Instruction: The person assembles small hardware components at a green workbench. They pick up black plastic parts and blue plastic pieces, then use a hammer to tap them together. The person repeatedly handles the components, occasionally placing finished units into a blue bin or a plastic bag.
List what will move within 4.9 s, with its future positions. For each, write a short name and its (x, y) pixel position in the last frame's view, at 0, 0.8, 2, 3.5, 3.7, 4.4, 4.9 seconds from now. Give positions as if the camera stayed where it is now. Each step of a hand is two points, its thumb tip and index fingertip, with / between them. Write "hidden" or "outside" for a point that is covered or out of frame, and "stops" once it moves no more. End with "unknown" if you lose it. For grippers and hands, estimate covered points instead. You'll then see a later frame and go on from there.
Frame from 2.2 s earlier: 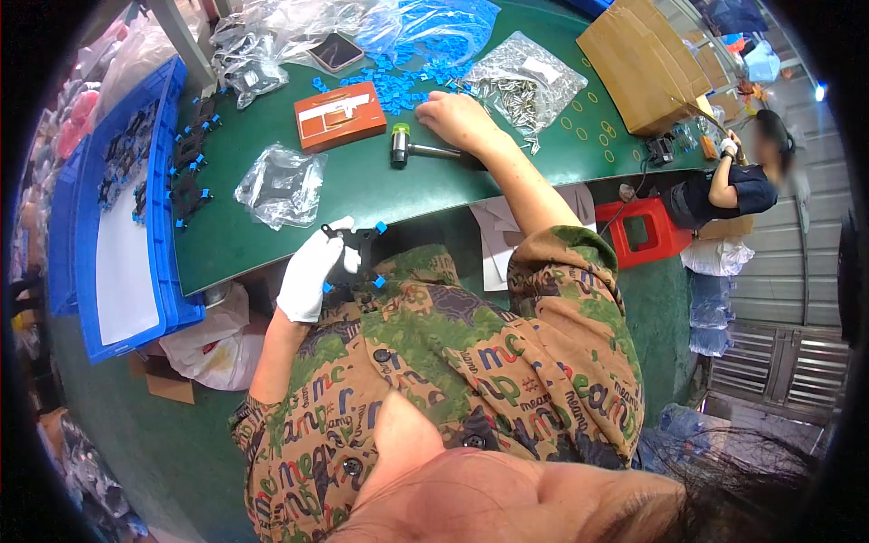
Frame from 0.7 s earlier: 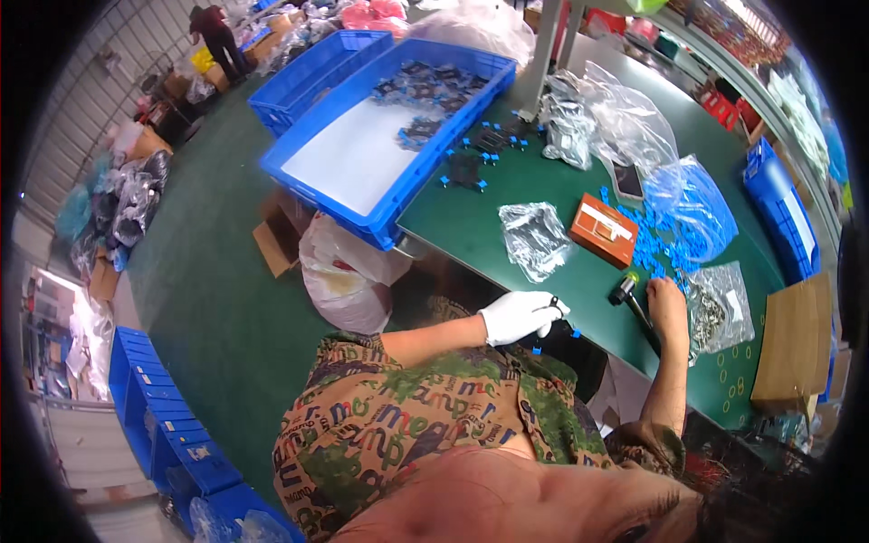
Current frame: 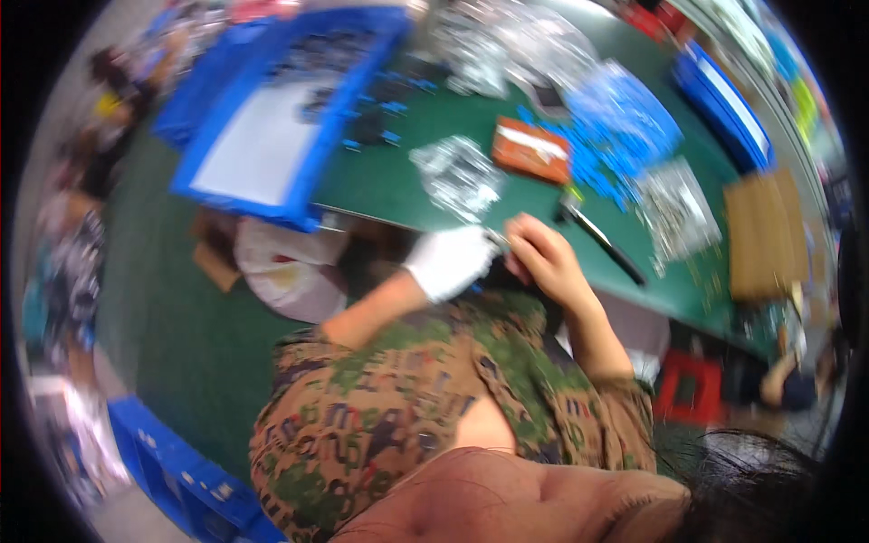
black plastic plate with blue corner clips: (489, 265) (489, 272) (484, 293) (476, 304) stops
left hand: (486, 250)/(485, 251) (485, 254)/(478, 253) (475, 271)/(483, 276) (473, 284)/(473, 292) stops
right hand: (514, 241)/(511, 250) (498, 248)/(493, 251) (489, 262)/(483, 250) (493, 276)/(495, 263) (603, 233)/(606, 223) (643, 215)/(641, 211) (620, 214)/(613, 205)

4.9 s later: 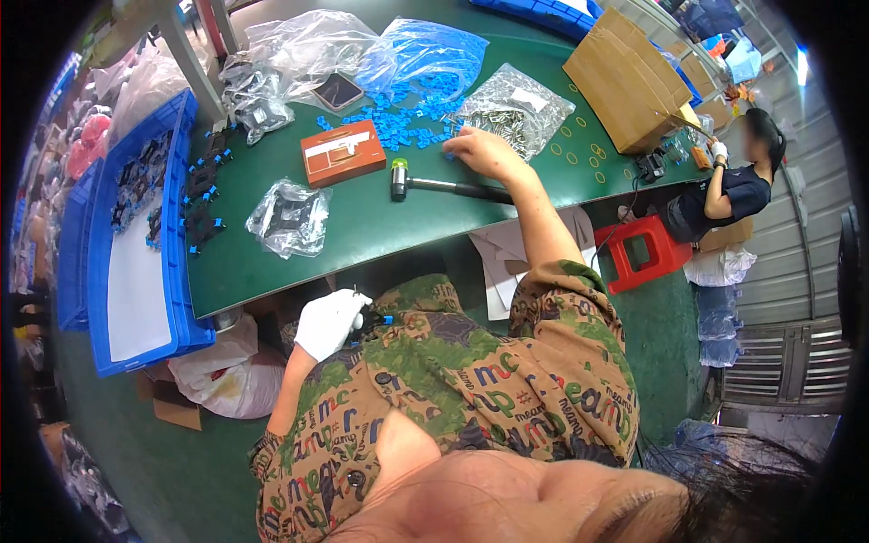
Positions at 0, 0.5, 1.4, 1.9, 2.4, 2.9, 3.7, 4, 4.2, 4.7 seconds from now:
black plastic plate with blue corner clips: (369, 320) (373, 317) (379, 312) (379, 313) (384, 304) hidden hidden (386, 313) stops
small blue plastic clip: hidden hidden hidden (384, 224) hidden hidden hidden (357, 283) (365, 288) (369, 295)
right hand: (457, 150)/(446, 147) (451, 153)/(457, 150) (385, 248)/(379, 241) (385, 220)/(379, 216) (388, 296)/(382, 294) (380, 364)/(374, 358) (384, 380)/(386, 369) (365, 287)/(367, 282) (372, 288)/(375, 283) (377, 298)/(380, 293)

